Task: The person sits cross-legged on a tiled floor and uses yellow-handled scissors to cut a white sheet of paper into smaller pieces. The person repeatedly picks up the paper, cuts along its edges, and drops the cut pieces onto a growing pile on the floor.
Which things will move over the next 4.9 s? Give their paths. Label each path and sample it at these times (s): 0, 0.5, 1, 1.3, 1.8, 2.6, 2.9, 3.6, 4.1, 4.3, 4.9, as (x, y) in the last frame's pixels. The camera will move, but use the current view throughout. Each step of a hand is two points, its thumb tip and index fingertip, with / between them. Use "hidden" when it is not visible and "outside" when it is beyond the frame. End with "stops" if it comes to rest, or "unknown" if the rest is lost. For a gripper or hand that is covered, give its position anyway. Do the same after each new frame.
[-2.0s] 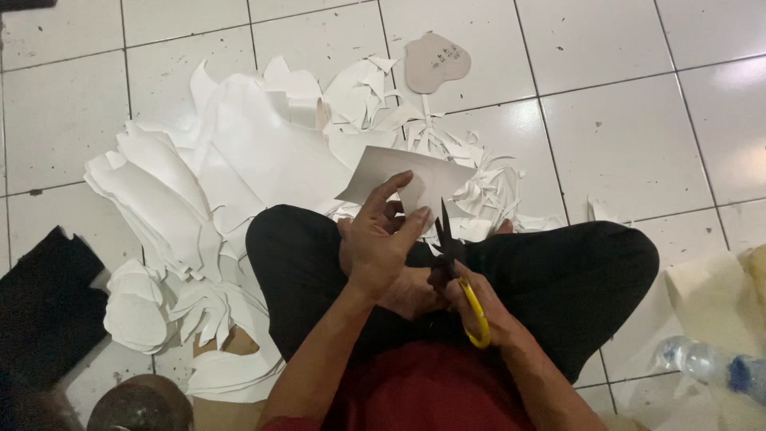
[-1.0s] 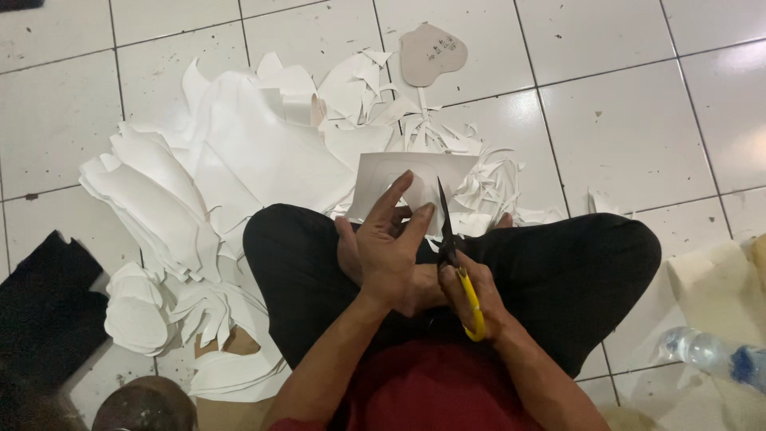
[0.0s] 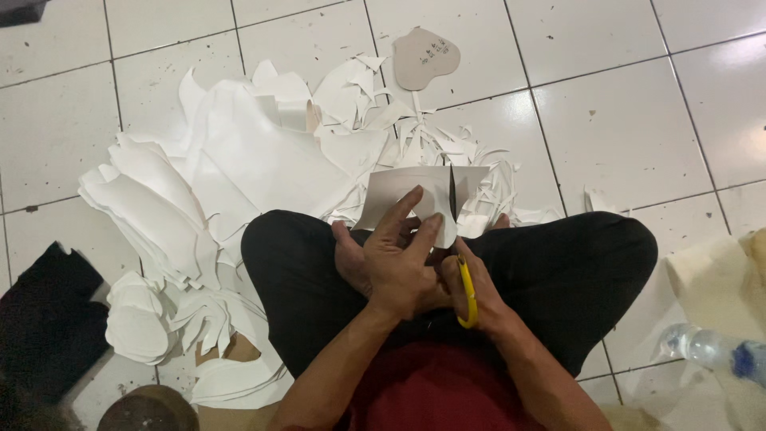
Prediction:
yellow-handled scissors: (458, 249) (453, 251) (462, 247) (461, 247) (463, 258) (447, 265) (453, 255) (449, 257) (455, 258) (457, 260) (461, 268)
small white sheet: (421, 200) (417, 199) (419, 200) (413, 200) (394, 192) (381, 188) (394, 200) (399, 200) (400, 202) (398, 203) (398, 211)
left hand: (431, 223)/(428, 205) (424, 212)/(408, 193) (432, 219)/(422, 196) (427, 212)/(415, 199) (413, 220)/(409, 192) (421, 204)/(403, 182) (425, 218)/(414, 188) (421, 216)/(409, 194) (417, 222)/(397, 180) (418, 223)/(402, 179) (403, 243)/(405, 196)
right hand: (445, 259)/(437, 267) (446, 260)/(436, 272) (451, 254)/(443, 266) (453, 256)/(443, 268) (452, 266)/(450, 276) (439, 275)/(440, 285) (438, 268)/(432, 270) (441, 267)/(430, 273) (445, 263)/(438, 275) (451, 266)/(445, 279) (455, 289)/(456, 292)

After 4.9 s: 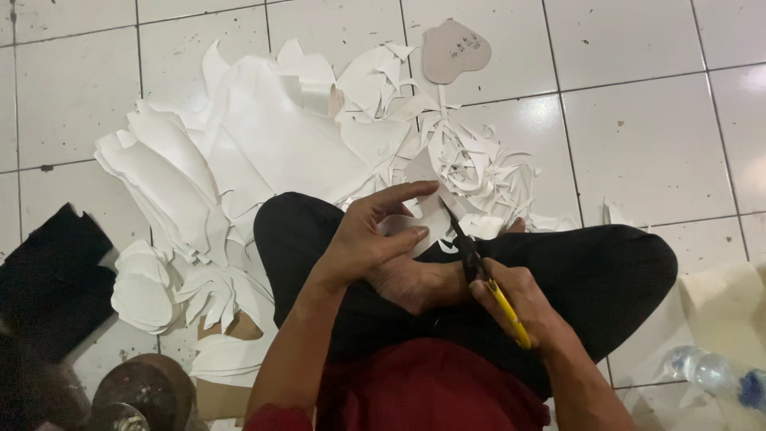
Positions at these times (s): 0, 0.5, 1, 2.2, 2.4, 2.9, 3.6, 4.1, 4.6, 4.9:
yellow-handled scissors: (479, 266) (471, 266) (470, 268) (467, 263) (466, 263) (474, 254) (451, 273) (452, 265) stops
small white sheet: (426, 201) (429, 220) (433, 224) (419, 239) (418, 239) (386, 179) (408, 169) (417, 174) stops
left hand: (427, 234)/(435, 187) (431, 216)/(429, 180) (436, 213)/(426, 181) (434, 228)/(435, 206) (433, 225)/(433, 207) (371, 190)/(363, 182) (416, 205)/(405, 174) (425, 213)/(412, 176) (424, 210)/(411, 168) (421, 214)/(412, 170)
right hand: (472, 286)/(471, 290) (464, 293)/(455, 286) (458, 275)/(457, 295) (460, 277)/(447, 274) (458, 275)/(452, 277) (454, 273)/(454, 282) (442, 283)/(428, 278) (441, 277)/(434, 276) (447, 273)/(443, 281) (447, 276)/(445, 285)

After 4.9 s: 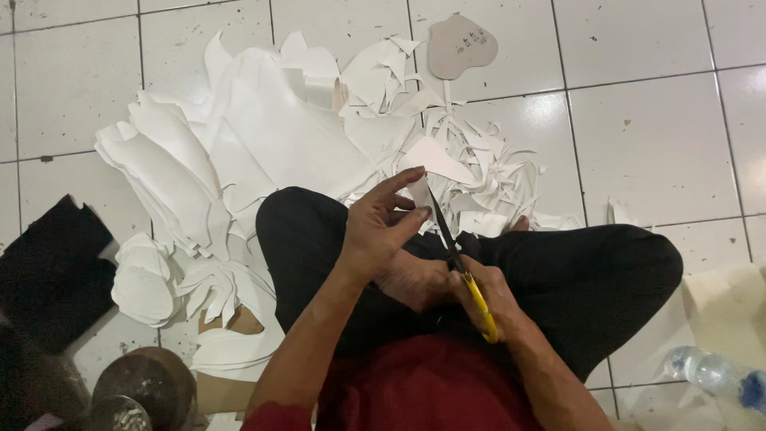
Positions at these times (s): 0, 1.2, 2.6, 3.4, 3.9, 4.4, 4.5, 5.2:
small white sheet: (427, 169) (439, 181) (450, 200) (451, 202) (452, 197) (455, 193) (455, 191) (447, 183)
left hand: (426, 211)/(418, 166) (427, 216)/(424, 174) (426, 230)/(442, 184) (428, 233)/(444, 188) (421, 222)/(442, 187) (424, 221)/(440, 179) (427, 222)/(440, 177) (430, 225)/(422, 181)
right hand: (450, 274)/(448, 283) (445, 273)/(444, 276) (445, 278)/(444, 287) (454, 277)/(447, 290) (454, 280)/(450, 299) (465, 277)/(456, 301) (460, 281)/(456, 307) (447, 279)/(446, 290)

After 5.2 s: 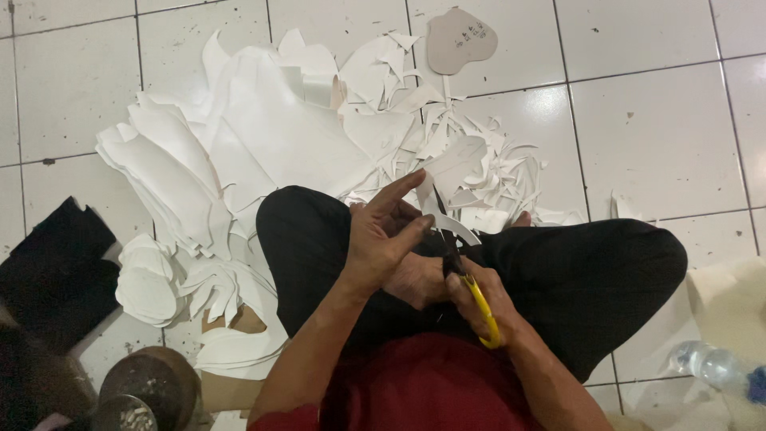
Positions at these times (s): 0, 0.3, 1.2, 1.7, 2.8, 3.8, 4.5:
small white sheet: (445, 180) (443, 180) (444, 203) (445, 202) (449, 202) (450, 206) (455, 200)
left hand: (429, 223)/(420, 178) (432, 223)/(419, 177) (424, 231)/(444, 182) (425, 232)/(440, 181) (430, 210)/(437, 171) (435, 217)/(443, 175) (446, 213)/(432, 174)
right hand: (447, 276)/(446, 288) (443, 276)/(447, 289) (449, 286)/(449, 290) (448, 265)/(449, 278) (462, 277)/(459, 293) (463, 273)/(459, 290) (453, 272)/(449, 292)

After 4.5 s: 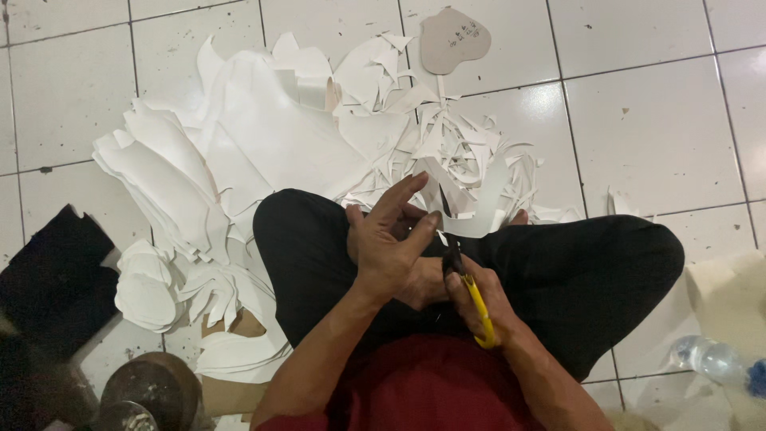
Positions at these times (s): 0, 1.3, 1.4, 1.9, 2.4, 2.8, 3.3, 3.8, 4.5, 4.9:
yellow-handled scissors: (461, 267) (471, 255) (472, 255) (472, 256) (467, 252) (479, 243) (499, 204) (507, 200) (549, 156) (554, 151)
small white sheet: (448, 204) (457, 224) (457, 225) (455, 232) (446, 234) (334, 263) (310, 277) hidden hidden hidden
left hand: (439, 217)/(424, 178) (447, 222)/(439, 194) (447, 222)/(438, 194) (444, 224)/(436, 195) (427, 221)/(425, 194) (313, 256)/(306, 230) (305, 288)/(309, 268) (167, 303)/(155, 288) (441, 217)/(434, 168) (451, 198)/(455, 172)
right hand: (449, 275)/(445, 295) (455, 258)/(461, 287) (457, 260)/(464, 292) (460, 264)/(463, 284) (453, 262)/(460, 277) (471, 246)/(466, 266) (484, 207)/(484, 232) (498, 198)/(491, 222) (524, 168)/(536, 183) (533, 161)/(538, 176)

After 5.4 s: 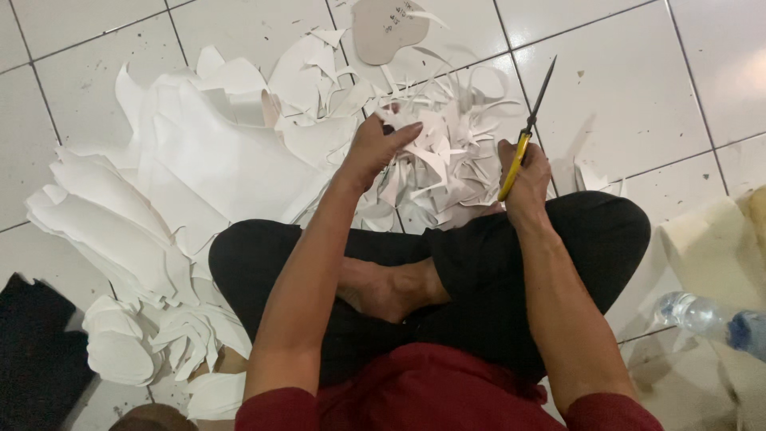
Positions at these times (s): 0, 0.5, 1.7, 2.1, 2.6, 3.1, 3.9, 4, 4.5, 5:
yellow-handled scissors: (525, 132) (523, 133) (485, 143) (486, 143) (479, 147) (482, 148) (444, 255) (436, 272) (417, 291) (423, 280)
large white sheet with traced lines: (213, 158) (213, 158) (234, 160) (216, 153) (286, 293) (312, 296) (335, 198) (335, 179) (357, 169) (363, 174)
pile of white paper scraps: (437, 150) (426, 148) (421, 141) stops
left hand: (419, 135)/(394, 114) (423, 206)/(405, 165) (230, 196)/(189, 208) (214, 180)/(203, 181) (367, 345)/(361, 317) (288, 327)/(234, 301) (291, 214)/(246, 187) (296, 208)/(294, 181) (342, 216)/(339, 187) (363, 233)/(329, 177)
right hand: (502, 144)/(506, 157) (498, 145)/(505, 158) (460, 166)/(484, 172) (461, 168)/(483, 173) (463, 167)/(477, 174) (462, 173)/(486, 175) (430, 266)/(433, 266) (423, 286)/(420, 288) (416, 314)/(404, 310) (416, 305)/(405, 299)

